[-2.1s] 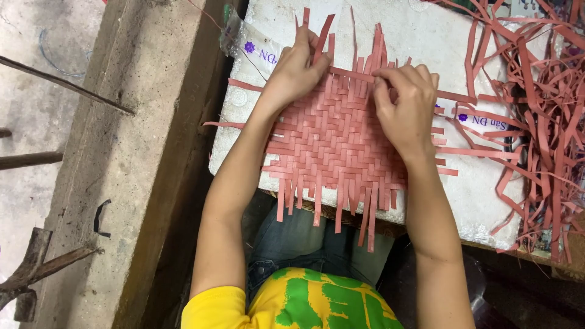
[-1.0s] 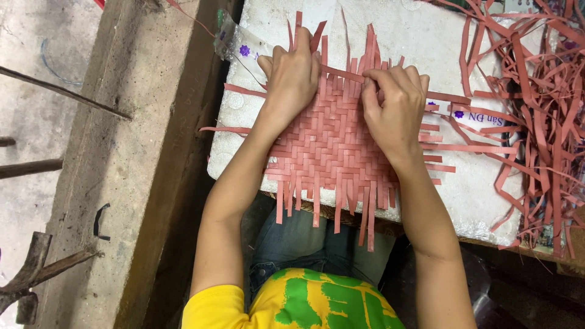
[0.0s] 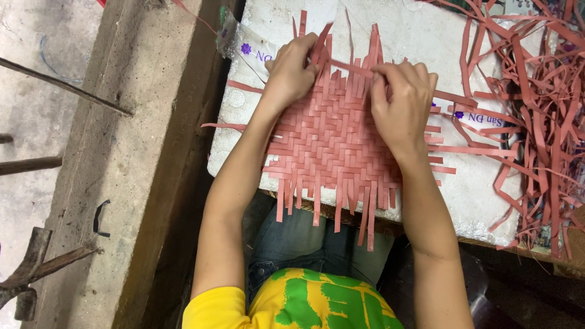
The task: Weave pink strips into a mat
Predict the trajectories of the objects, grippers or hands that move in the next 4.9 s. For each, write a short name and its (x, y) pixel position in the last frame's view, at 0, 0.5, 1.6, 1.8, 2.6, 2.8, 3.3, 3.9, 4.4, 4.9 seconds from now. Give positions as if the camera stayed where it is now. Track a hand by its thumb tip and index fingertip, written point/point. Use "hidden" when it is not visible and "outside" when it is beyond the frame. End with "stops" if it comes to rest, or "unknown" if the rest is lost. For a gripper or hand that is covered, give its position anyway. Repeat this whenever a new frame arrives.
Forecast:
long pink weaving strip: (335, 63) (330, 69) (324, 73) (324, 73) (326, 72) (325, 72) (317, 72) (301, 72) (296, 80) (295, 80)
left hand: (313, 62)/(315, 63) (302, 70)/(316, 91) (300, 43)/(288, 14) (296, 42)/(285, 14) (275, 58)/(292, 50) (280, 61)/(287, 53) (274, 61)/(291, 51) (269, 73)/(283, 72) (269, 75)/(277, 80) (264, 64)/(287, 63)
right hand: (379, 73)/(371, 69) (360, 76)/(344, 68) (352, 80)/(343, 72) (353, 79)/(343, 71) (353, 79)/(345, 69) (352, 84)/(344, 68) (341, 86)/(329, 70) (339, 91)/(322, 72) (339, 89)/(325, 76) (347, 95)/(329, 79)

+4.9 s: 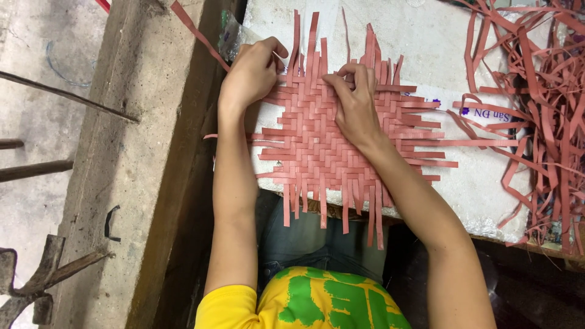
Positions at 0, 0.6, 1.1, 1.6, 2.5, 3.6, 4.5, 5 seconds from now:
long pink weaving strip: (291, 80) (293, 85) (298, 85) (301, 84) (317, 89) (315, 82) (324, 80) (317, 71)
left hand: (259, 64)/(282, 62) (274, 66)/(284, 61) (295, 83)/(284, 58) (296, 81)/(286, 59) (300, 61)/(300, 24) (307, 77)/(317, 87) (311, 83)/(321, 87) (311, 79)/(322, 80)
right hand: (344, 93)/(326, 77) (331, 92)/(327, 90) (331, 97)/(322, 86) (330, 98)/(322, 86) (354, 84)/(352, 71) (320, 93)/(318, 76) (346, 90)/(330, 65) (344, 87)/(328, 76)

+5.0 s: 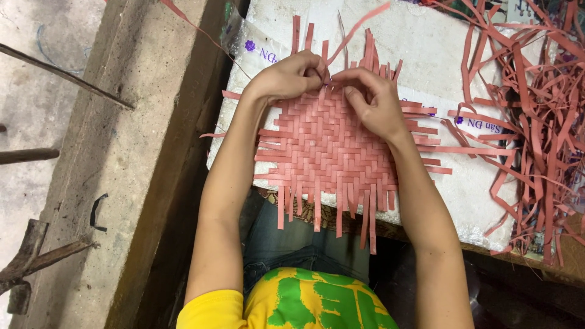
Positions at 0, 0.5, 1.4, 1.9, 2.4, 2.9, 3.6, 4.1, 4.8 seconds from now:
long pink weaving strip: (324, 73) (324, 95) (340, 95) (308, 93) (296, 88) (291, 90) stops
left hand: (317, 81)/(328, 82) (319, 90)/(325, 81) (339, 87)/(348, 70) (362, 113)/(372, 101) (344, 100)/(360, 99) (345, 93)/(356, 100) (345, 91)/(353, 101) (344, 98)/(358, 84) (354, 105)/(347, 95)
right hand: (350, 90)/(335, 78) (350, 108)/(327, 100) (362, 105)/(363, 92) (383, 104)/(384, 98) (453, 48)/(427, 60) (384, 75)/(379, 63) (363, 70)/(360, 64) (359, 117)/(356, 95) (369, 107)/(374, 96)

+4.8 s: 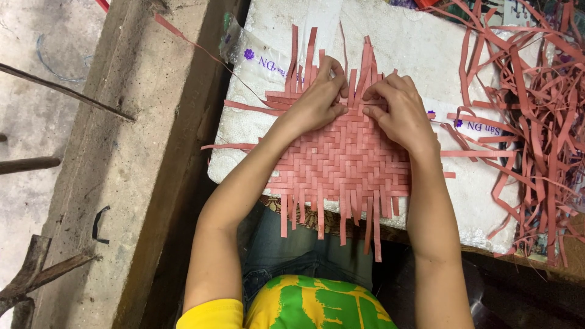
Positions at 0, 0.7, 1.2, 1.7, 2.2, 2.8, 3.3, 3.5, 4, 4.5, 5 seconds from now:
left hand: (348, 108)/(341, 99) (345, 108)/(369, 72) (358, 111)/(382, 95) (356, 101)/(368, 106) (359, 100)/(368, 102) (358, 101)/(369, 99) (355, 105)/(370, 102) (355, 106)/(371, 103) (355, 107)/(372, 102) (357, 111)/(375, 102) (358, 115)/(373, 107)
right hand: (364, 109)/(368, 99) (394, 96)/(399, 87) (404, 97)/(404, 98) (412, 82)/(406, 80) (394, 91)/(397, 86) (388, 91)/(392, 85) (389, 95)/(399, 84) (383, 91)/(399, 82) (390, 91)/(382, 78) (384, 91)/(381, 78) (379, 93)/(381, 90)

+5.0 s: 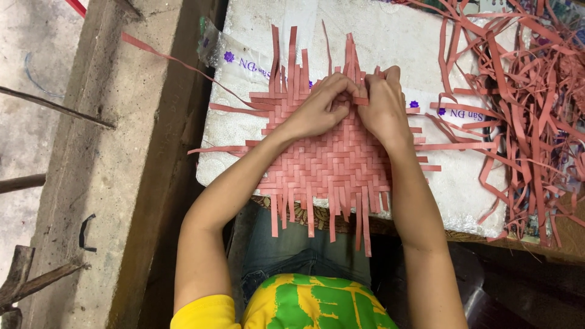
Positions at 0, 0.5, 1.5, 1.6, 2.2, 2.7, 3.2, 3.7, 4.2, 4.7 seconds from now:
left hand: (342, 112)/(356, 103) (343, 113)/(357, 104) (343, 115)/(357, 105) (342, 113)/(356, 104) (343, 108)/(356, 99) (347, 94)/(356, 90) (358, 88)/(361, 85) (347, 92)/(354, 86) (359, 117)/(349, 89) (344, 112)/(350, 78)
right hand: (361, 89)/(364, 86) (363, 85)/(368, 82) (360, 87)/(368, 86) (361, 88)/(370, 85) (361, 88)/(365, 85) (362, 99)/(369, 91) (359, 107)/(356, 95) (392, 80)/(406, 47) (386, 93)/(388, 94) (374, 95)/(375, 89)

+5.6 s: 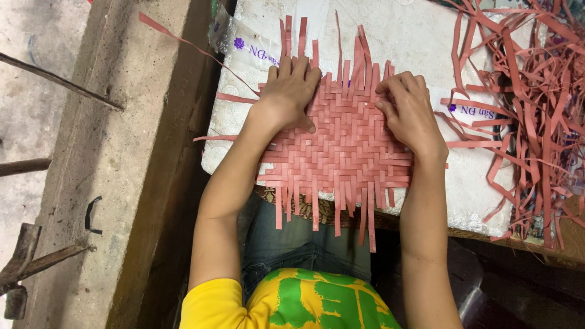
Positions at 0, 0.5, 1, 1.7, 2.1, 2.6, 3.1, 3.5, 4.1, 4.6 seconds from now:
left hand: (310, 133)/(314, 74) (309, 131)/(317, 69) (302, 127)/(316, 73) (310, 126)/(317, 75) (295, 120)/(297, 83) (289, 114)/(302, 64) (276, 106)/(314, 78) (276, 104)/(320, 71) (303, 76)/(313, 48) (341, 93)/(352, 85)
right hand: (379, 102)/(379, 93) (351, 104)/(359, 89) (338, 106)/(358, 90) (341, 105)/(360, 84) (342, 107)/(342, 85) (342, 106)/(341, 90) (342, 105)/(340, 88) (340, 107)/(335, 89) (389, 86)/(395, 52) (369, 106)/(374, 103)

